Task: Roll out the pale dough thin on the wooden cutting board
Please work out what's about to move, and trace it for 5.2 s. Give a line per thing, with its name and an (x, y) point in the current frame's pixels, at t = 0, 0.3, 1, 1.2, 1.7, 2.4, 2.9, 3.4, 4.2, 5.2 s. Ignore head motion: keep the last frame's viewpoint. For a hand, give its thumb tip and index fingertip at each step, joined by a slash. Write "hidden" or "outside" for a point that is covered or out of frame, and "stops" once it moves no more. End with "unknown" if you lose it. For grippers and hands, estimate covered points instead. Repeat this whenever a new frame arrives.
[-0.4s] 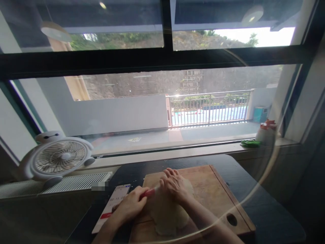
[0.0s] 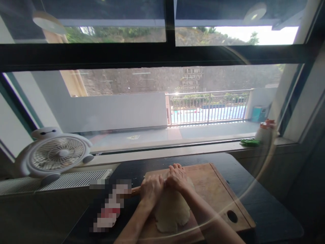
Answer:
wooden rolling pin: (155, 186) (153, 198) (154, 191) (154, 199) (155, 183) (158, 194) (158, 210) (185, 188) (183, 195) (183, 197)
left hand: (161, 177)/(159, 182) (163, 187)/(162, 190) (165, 179)/(163, 183) (164, 189)/(162, 191) (160, 171)/(158, 168) (166, 181)/(167, 178) (165, 210)/(166, 195) (181, 167)/(181, 168) unknown
right hand: (169, 175)/(170, 170) (173, 181)/(172, 174) (171, 176)/(171, 173) (173, 184)/(173, 176) (170, 172)/(171, 174) (178, 195)/(173, 186) (180, 214)/(173, 204) (212, 198)/(207, 192) (206, 207)/(200, 199) (208, 211)/(204, 201)

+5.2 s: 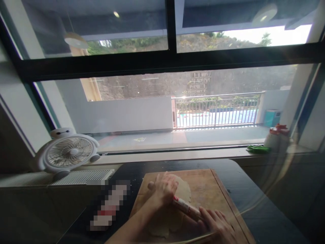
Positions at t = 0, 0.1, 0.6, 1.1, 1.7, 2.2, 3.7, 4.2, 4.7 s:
wooden rolling pin: (179, 203) (182, 198) (183, 199) (183, 199) (182, 203) (185, 200) (202, 188) stops
pale dough sheet: (169, 210) (169, 210) (169, 210) (169, 210) (169, 210) (169, 210) hidden (168, 199) (173, 201)
left hand: (176, 182)/(177, 179) (180, 175)/(179, 173) (180, 174)/(180, 175) (181, 176)/(180, 173) (174, 182)/(174, 179) (180, 175)/(178, 172) unknown
right hand: (204, 221)/(200, 209) (204, 215)/(201, 205) (208, 219)/(201, 207) (206, 218)/(203, 206) (207, 229)/(199, 214) (208, 223)/(205, 208) (218, 211)/(220, 200) (217, 212)/(218, 201) (217, 212)/(216, 199)

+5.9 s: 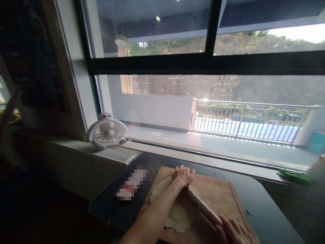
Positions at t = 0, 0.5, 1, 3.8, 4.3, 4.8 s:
left hand: (194, 170)/(191, 174) (188, 182)/(186, 181) (193, 175)/(190, 178) (187, 185)/(184, 181) (196, 173)/(193, 172) (183, 183)/(185, 178)

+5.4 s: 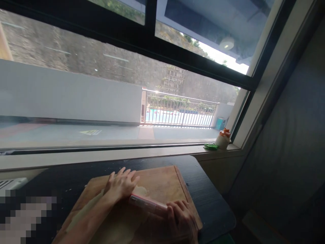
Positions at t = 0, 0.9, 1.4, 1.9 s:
left hand: (137, 177)/(136, 173) (139, 176)/(139, 173) (136, 180)/(134, 171) (140, 170)/(138, 165)
right hand: (172, 210)/(168, 210) (172, 210)/(167, 209) (171, 212)/(168, 217) (171, 213)/(167, 209)

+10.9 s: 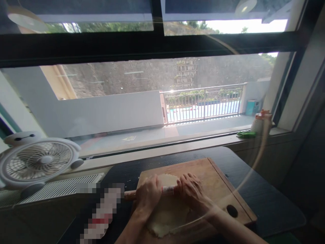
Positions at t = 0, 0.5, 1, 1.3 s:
wooden rolling pin: (160, 192) (158, 181) (156, 186) (160, 175)
left hand: (158, 177)/(157, 184) (158, 167)/(157, 173) (148, 180)/(148, 186) (154, 167)/(153, 172)
right hand: (180, 180)/(181, 185) (177, 164)/(179, 172) (176, 174)/(177, 178) (168, 165)/(172, 168)

